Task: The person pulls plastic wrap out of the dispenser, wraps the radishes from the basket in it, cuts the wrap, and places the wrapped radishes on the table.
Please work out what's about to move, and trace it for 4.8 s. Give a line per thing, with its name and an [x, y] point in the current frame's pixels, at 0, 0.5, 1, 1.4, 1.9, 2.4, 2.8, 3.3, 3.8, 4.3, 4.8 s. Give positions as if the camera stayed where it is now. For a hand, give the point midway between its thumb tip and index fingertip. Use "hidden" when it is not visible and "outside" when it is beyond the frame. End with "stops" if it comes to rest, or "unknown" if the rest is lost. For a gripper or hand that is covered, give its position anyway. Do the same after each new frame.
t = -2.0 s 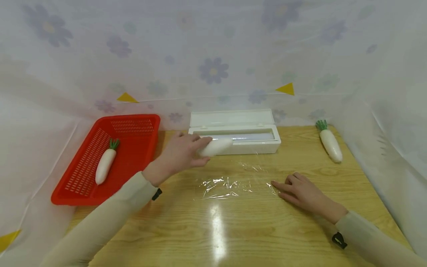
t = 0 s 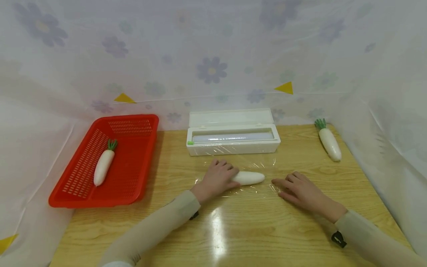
white radish with green top: [244, 178] [242, 173] [240, 173] [239, 172] [239, 172] [239, 172] [239, 172] [238, 171] [240, 168] [239, 163] [238, 159]
clear plastic wrap sheet: [240, 187] [240, 182] [239, 181] [239, 179] [239, 170] [239, 165] [239, 166] [239, 166] [241, 165] [241, 160] [241, 156]
left hand: [242, 178] [241, 173] [232, 176] [215, 195] [215, 191] [210, 170] [210, 168] [210, 167] [236, 170] [235, 164] [234, 161]
right hand: [278, 187] [278, 187] [280, 190] [280, 193] [281, 181] [279, 168] [276, 167] [254, 173] [252, 171] [252, 163] [252, 158]

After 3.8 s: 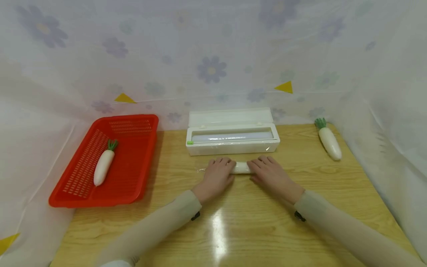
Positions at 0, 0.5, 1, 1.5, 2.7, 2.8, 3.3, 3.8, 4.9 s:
white radish with green top: [240, 168] [239, 162] [238, 158] [238, 157] [237, 160] stops
clear plastic wrap sheet: [240, 164] [239, 158] [240, 153] [237, 155] [236, 158] [236, 159] [233, 160] [225, 160] [225, 160]
left hand: [235, 169] [235, 163] [234, 160] [234, 157] [233, 161] [233, 161] [220, 153] [197, 141] [196, 141]
right hand: [251, 171] [251, 162] [252, 157] [252, 156] [254, 160] [254, 160] [251, 158] [235, 150] [195, 143]

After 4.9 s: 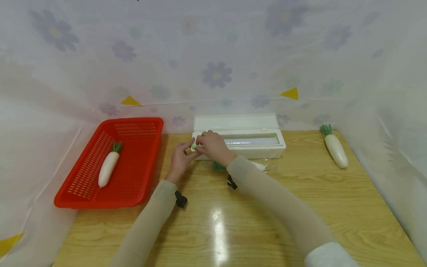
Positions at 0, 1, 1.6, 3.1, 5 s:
clear plastic wrap sheet: [222, 164] [222, 164] [222, 164] [222, 164] [239, 164]
green slide cutter: [194, 147] [202, 146] [229, 145] [269, 142] [282, 143]
right hand: [198, 147] [206, 146] [233, 146] [274, 143] [251, 166]

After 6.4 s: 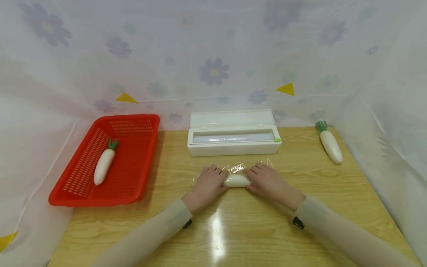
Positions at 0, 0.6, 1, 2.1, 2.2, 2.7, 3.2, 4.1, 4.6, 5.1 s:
white radish with green top: [235, 180] [233, 177] [233, 175] [233, 177] [234, 176] [233, 171] [233, 169] [233, 185] [233, 180] [234, 176]
clear plastic wrap sheet: [235, 174] [233, 174] [234, 173] [234, 176] [235, 175] [234, 171] [234, 169] [235, 185] [234, 180] [235, 176]
left hand: [230, 182] [232, 178] [232, 175] [231, 178] [231, 177] [231, 172] [229, 170] [227, 187] [228, 179] [227, 175]
right hand: [247, 180] [245, 179] [245, 176] [245, 178] [246, 177] [248, 172] [249, 170] [252, 184] [253, 177] [251, 174]

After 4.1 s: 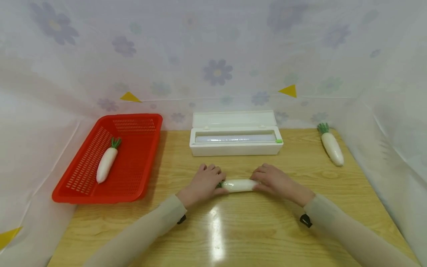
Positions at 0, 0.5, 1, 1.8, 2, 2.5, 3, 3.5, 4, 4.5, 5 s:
white radish with green top: [235, 185] [234, 180] [235, 176] [236, 171] [237, 172] [234, 173] [235, 173] [239, 174] stops
clear plastic wrap sheet: [236, 185] [236, 180] [237, 176] [237, 171] [238, 172] [237, 173] [237, 173] [241, 174] stops
left hand: [229, 187] [229, 179] [229, 175] [233, 171] [233, 171] [229, 172] [232, 174] [236, 175] stops
right hand: [253, 184] [254, 177] [252, 175] [253, 170] [254, 169] [263, 168] [265, 169] [263, 171] [267, 166] [257, 165] [263, 167]

